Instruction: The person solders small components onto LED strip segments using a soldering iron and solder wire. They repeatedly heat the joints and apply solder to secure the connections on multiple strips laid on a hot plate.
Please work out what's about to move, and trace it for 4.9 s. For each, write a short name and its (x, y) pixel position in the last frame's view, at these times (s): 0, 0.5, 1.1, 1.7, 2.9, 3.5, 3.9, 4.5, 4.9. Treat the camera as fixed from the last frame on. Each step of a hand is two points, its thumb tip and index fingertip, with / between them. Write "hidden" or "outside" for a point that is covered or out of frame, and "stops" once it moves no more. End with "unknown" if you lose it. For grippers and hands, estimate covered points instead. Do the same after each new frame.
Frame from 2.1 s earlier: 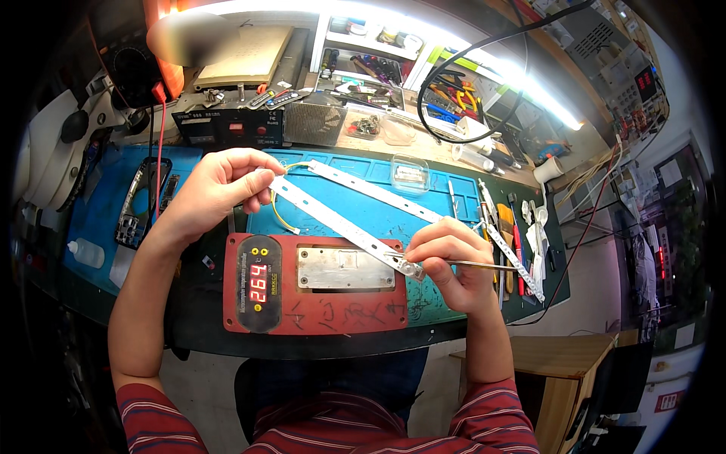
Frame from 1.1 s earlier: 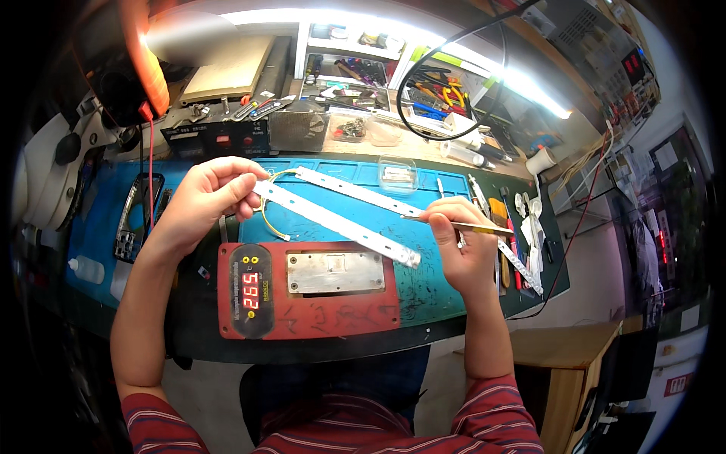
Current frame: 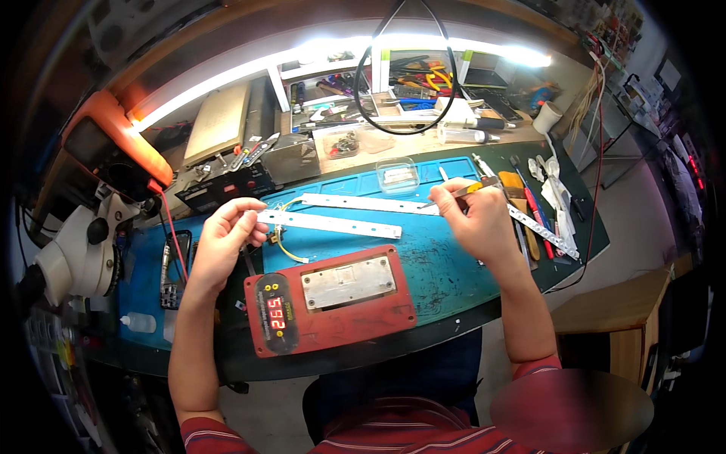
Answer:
white LED strip with yellow wire: (330, 224) (329, 226) (329, 226) (324, 230) (315, 231) (363, 234) stops
white LED strip with yellow wire: (538, 228) (538, 228) (538, 228) (536, 225) (532, 218) (423, 172) (485, 224) (369, 228) (349, 239)
metal tweezers: (456, 194) (461, 193) (470, 192) (585, 232) (556, 260) (487, 243) (505, 251) (490, 258) (502, 282)
left hand: (253, 213)/(263, 207) (252, 213)/(269, 203) (250, 211)/(265, 201) (253, 227)/(254, 218) (241, 220)/(240, 208) (239, 211)/(245, 187) (323, 285)/(325, 229) (270, 194)/(286, 193) (261, 200)/(272, 203)
right hand: (436, 191)/(440, 199) (438, 188)/(441, 194) (445, 181)/(448, 183) (577, 215)/(577, 209) (550, 242)/(554, 230) (456, 236)/(454, 206) (463, 229)/(443, 212) (462, 253)/(454, 237) (487, 261)/(476, 232)

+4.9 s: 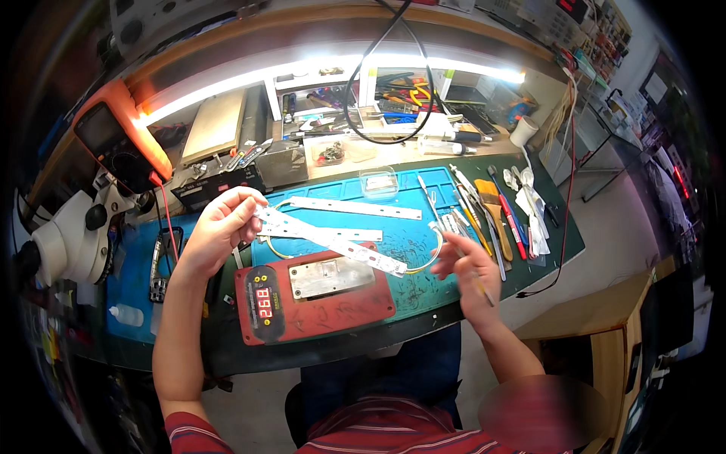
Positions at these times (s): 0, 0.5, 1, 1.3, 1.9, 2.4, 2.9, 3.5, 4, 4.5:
white LED strip with yellow wire: (331, 239) (344, 246) stops
metal tweezers: (474, 278) (437, 184) (439, 196) (424, 225) (420, 239) (419, 246) stops
left hand: (252, 200)/(262, 204) (269, 205)/(279, 210) (278, 208)/(288, 212) (275, 209)/(286, 214) (277, 212)/(286, 216) (279, 214)/(285, 220) (278, 216)/(287, 221) (277, 214)/(288, 219) stops
right hand: (459, 258)/(449, 234) (419, 187)/(409, 173) (422, 203)/(412, 195) (399, 242)/(395, 231) (389, 254)/(385, 243) (389, 259)/(386, 248) stops

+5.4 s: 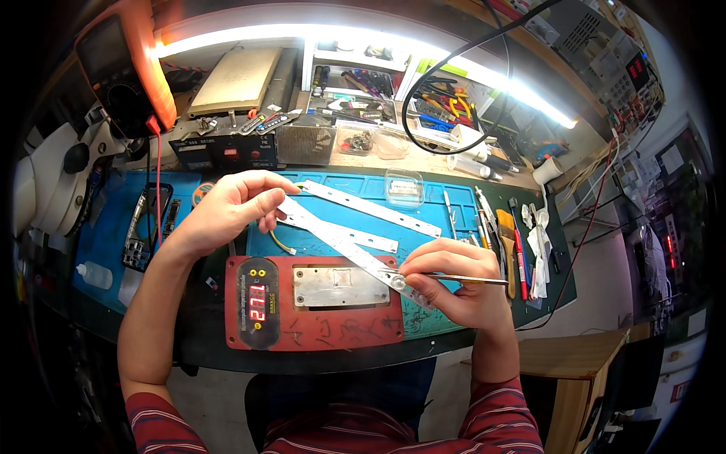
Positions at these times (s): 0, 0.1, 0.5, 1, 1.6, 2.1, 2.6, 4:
left hand: (285, 192)/(295, 195) (285, 194)/(295, 196) (287, 206)/(298, 195) (287, 202)/(296, 189) (288, 206)/(298, 194) (287, 208)/(297, 197) unknown

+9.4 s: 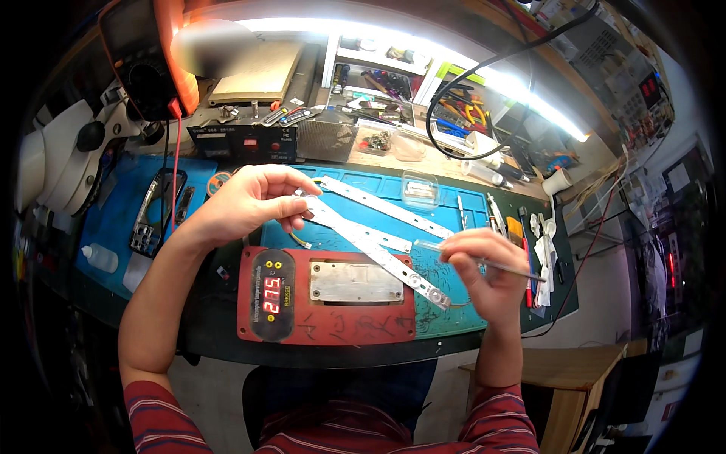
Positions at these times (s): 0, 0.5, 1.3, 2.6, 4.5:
white LED strip with yellow wire: (375, 250) (385, 222) (380, 207) (365, 184) (372, 205)
metal tweezers: (481, 260) (492, 256) (508, 251) hidden (490, 228)
left hand: (306, 203)/(316, 197) (288, 176)/(299, 166) (272, 166)/(284, 155) (253, 146)/(266, 139) (288, 178)/(293, 167)
right hand: (451, 256)/(450, 250) (458, 254)/(457, 249) (485, 243)/(476, 246) (506, 275)/(513, 279) (479, 225)/(473, 200)

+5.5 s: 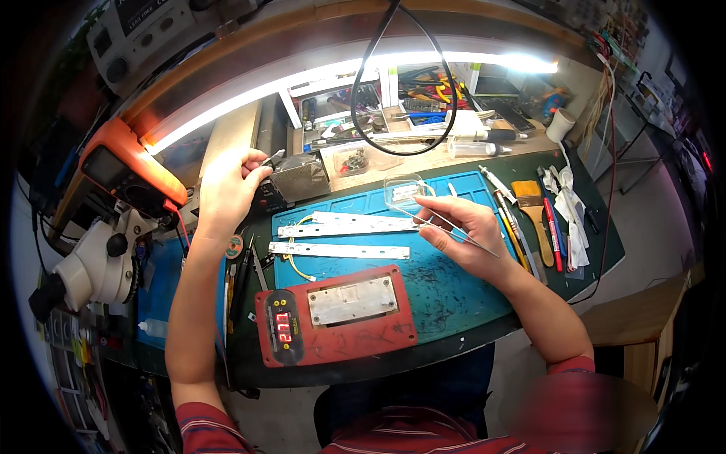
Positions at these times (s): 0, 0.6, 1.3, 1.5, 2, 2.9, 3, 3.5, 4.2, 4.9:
metal tweezers: (451, 228) (432, 235) (413, 244) (413, 245) (413, 247) (430, 249) (429, 249) (423, 251) (431, 249) (441, 235)
utility knife: (267, 163) (320, 242) (334, 252) (335, 252) (336, 253) (337, 253) (337, 253) (336, 253) (335, 252) (279, 267)
left hand: (265, 170)/(260, 159) (321, 245)/(323, 242) (330, 252)/(337, 249) stops
right hand: (426, 233)/(419, 200) (406, 244)/(395, 223) (395, 258)/(382, 239) (393, 260)/(380, 241) (392, 261)/(380, 242) (407, 248)/(392, 238) (407, 249)/(391, 239) (408, 250)/(391, 243) (409, 247)/(394, 237) (424, 230)/(411, 221)

